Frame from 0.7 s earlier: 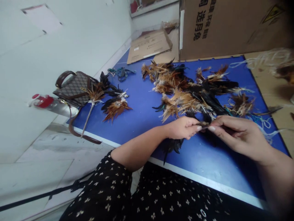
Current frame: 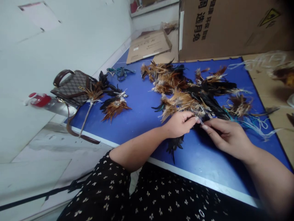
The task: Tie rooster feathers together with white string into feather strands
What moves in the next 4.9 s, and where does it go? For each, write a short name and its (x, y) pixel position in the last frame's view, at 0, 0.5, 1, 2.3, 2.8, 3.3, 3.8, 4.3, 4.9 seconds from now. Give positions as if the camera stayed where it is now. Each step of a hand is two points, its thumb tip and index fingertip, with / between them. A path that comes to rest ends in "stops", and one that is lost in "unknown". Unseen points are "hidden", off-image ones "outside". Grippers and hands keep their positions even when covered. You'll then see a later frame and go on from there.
bunch of black rooster feathers: (175, 142) (182, 143) (181, 148) (189, 147) (178, 145) (180, 149) (189, 147) (177, 143) (183, 149)
left hand: (200, 119)/(199, 125) (209, 137)/(205, 141) (201, 123)/(205, 121) (203, 117)/(201, 122) (199, 128)/(199, 132) (203, 119)/(204, 120) (202, 116)/(204, 120) (199, 131)/(197, 135) (210, 123)/(205, 124)
right hand: (203, 129)/(202, 132) (207, 126)/(208, 130) (200, 121)/(203, 123) (198, 125)/(210, 140) (205, 131)/(212, 139) (202, 124)/(208, 137) (198, 125)/(209, 141) (202, 133)/(208, 139) (201, 126)/(209, 140)

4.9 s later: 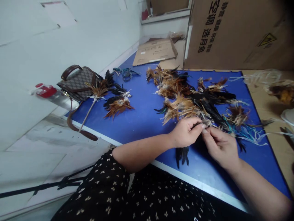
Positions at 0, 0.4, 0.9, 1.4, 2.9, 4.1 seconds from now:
bunch of black rooster feathers: (183, 151) (186, 148) (181, 148) (180, 144) (189, 148) (208, 160)
white string: hidden hidden (271, 135) (268, 134) (262, 133) (265, 132)
left hand: (211, 128)/(205, 129) (202, 123)/(202, 127) (213, 139)/(207, 141) (203, 121)/(201, 124) (204, 123)/(202, 124) (206, 130)/(204, 130)
right hand: (202, 131)/(209, 145) (198, 133)/(206, 144) (210, 129)/(212, 138) (206, 130)/(206, 126) (200, 129)/(202, 130) (202, 133)/(206, 137)

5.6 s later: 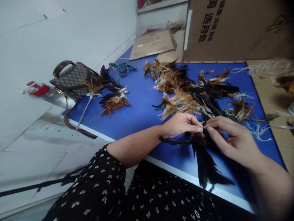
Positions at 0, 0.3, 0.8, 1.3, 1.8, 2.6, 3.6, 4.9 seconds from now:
bunch of black rooster feathers: (204, 160) (202, 157) (177, 147) (191, 153) (187, 150) (187, 150) (180, 146) (182, 147)
white string: (271, 126) (273, 126) (275, 127) (273, 126) (271, 126) (273, 128) (272, 128) (265, 127)
left hand: (208, 134)/(201, 128) (208, 132)/(202, 129) (202, 127)/(202, 128) (206, 126)/(201, 124) (207, 129)/(202, 125) (208, 133)/(206, 128) (205, 121)/(205, 126) (193, 133)/(196, 136)
right hand: (208, 130)/(206, 132) (203, 130)/(201, 124) (203, 128)/(204, 124) (204, 125)/(203, 126) (207, 123)/(207, 124) (206, 125)/(205, 127) (209, 123)/(205, 122) (206, 135)/(202, 135)

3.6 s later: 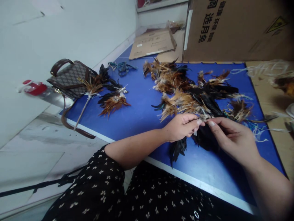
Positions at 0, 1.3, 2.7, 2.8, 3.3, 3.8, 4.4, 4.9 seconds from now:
bunch of black rooster feathers: (179, 146) (181, 147) (195, 147) (196, 149) (202, 155) (201, 156) (189, 165) (187, 157)
white string: (271, 130) (264, 128) (258, 121) (259, 122) (260, 123) (263, 123) (261, 125) (253, 124)
left hand: (204, 122)/(204, 127) (192, 134)/(195, 136) (199, 120)/(204, 122) (200, 123)/(208, 122) (203, 126)/(204, 127) (208, 124)/(202, 124) (212, 144)/(201, 143) (210, 131)/(202, 133)
right hand: (208, 124)/(204, 123) (205, 135)/(201, 136) (208, 118)/(207, 121) (206, 119)/(206, 122) (205, 122)/(203, 126) unknown

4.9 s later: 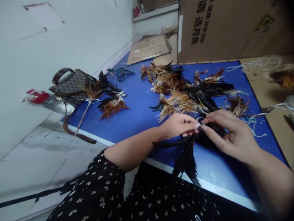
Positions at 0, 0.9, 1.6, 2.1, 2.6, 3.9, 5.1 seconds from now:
bunch of black rooster feathers: (186, 155) (190, 138) (192, 139) (184, 136) (191, 145) (180, 140) (186, 141)
white string: (248, 117) (241, 113) (235, 113) (202, 116) (202, 112) (208, 112) (203, 120)
left hand: (207, 127)/(200, 130) (200, 126)/(195, 126) (201, 123)/(196, 125) (194, 119)/(190, 120) (198, 117)/(192, 118) (199, 112)/(186, 118) (201, 120)/(201, 122)
right hand: (205, 126)/(206, 125) (200, 125)/(200, 125) (201, 123)/(201, 124) (205, 124)/(204, 123) (207, 121)/(208, 125) (206, 124)/(210, 128) (209, 121)/(207, 123)

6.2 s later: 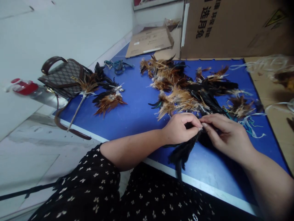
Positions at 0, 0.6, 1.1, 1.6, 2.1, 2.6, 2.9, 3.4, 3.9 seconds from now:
bunch of black rooster feathers: (185, 149) (183, 146) (189, 144) (185, 144) (188, 142) (191, 146) (188, 150) stops
white string: (253, 115) (254, 114) (259, 114) (255, 115) (205, 120) (207, 120) (260, 112) (261, 110) (262, 109)
left hand: (202, 128)/(200, 130) (200, 124)/(201, 127) (198, 129)/(205, 130) (199, 127)/(203, 129) (196, 121)/(196, 124) (201, 124)/(197, 124) (211, 124)/(202, 122) (208, 119)/(199, 123) (211, 123)/(200, 125)
right hand: (204, 125)/(198, 123) (203, 124)/(200, 122) (206, 128)/(203, 125) (207, 129)/(206, 129) (214, 119)/(215, 118) (214, 117)/(214, 120) (204, 123)/(205, 123) (203, 122)/(204, 118) (204, 119)/(206, 119)

